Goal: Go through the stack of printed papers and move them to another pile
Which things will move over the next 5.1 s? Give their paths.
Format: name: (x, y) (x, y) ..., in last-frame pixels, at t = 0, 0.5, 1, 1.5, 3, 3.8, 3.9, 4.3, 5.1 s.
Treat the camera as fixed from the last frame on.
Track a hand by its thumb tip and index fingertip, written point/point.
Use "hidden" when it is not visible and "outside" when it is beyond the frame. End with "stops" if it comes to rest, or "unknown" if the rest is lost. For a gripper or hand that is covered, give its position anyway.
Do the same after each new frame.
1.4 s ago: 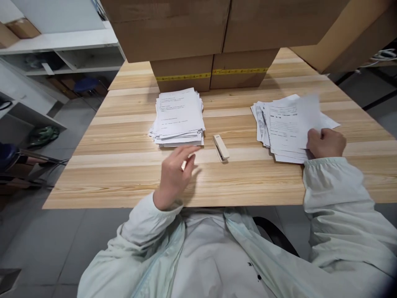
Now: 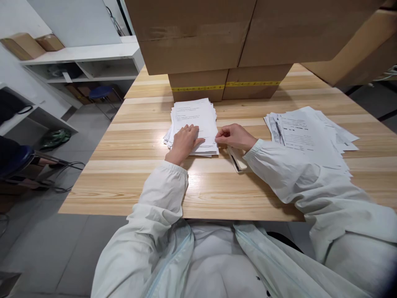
printed sheet with spaced text blocks: (194, 124) (192, 124) (197, 124) (196, 124) (199, 119) (284, 127) (308, 114) (314, 118) (295, 117)
left hand: (202, 139)/(197, 133) (194, 130)/(195, 134) (206, 133)/(206, 140) (202, 127)/(199, 135) (195, 127)/(193, 131) (208, 146)/(215, 137) (206, 146)/(214, 138) (207, 147)/(217, 141) (208, 146)/(218, 139)
right hand: (214, 141)/(217, 141) (212, 135)/(215, 138) (211, 132)/(207, 128) (204, 155)/(194, 129) (217, 126)/(216, 132) (278, 149)/(273, 149) (294, 143)/(288, 141) (301, 141)/(292, 140) (292, 138)/(287, 140)

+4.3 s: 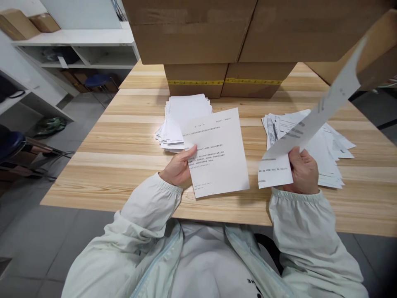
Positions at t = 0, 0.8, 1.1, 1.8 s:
printed sheet with spaced text blocks: (310, 123) (291, 119) (286, 121) (249, 146)
printed sheet with dense central paragraph: (216, 154) (217, 153) (216, 155) (205, 157)
right hand: (295, 146)/(286, 144) (286, 142)/(281, 143) (284, 143)/(278, 142) (267, 152)/(263, 158)

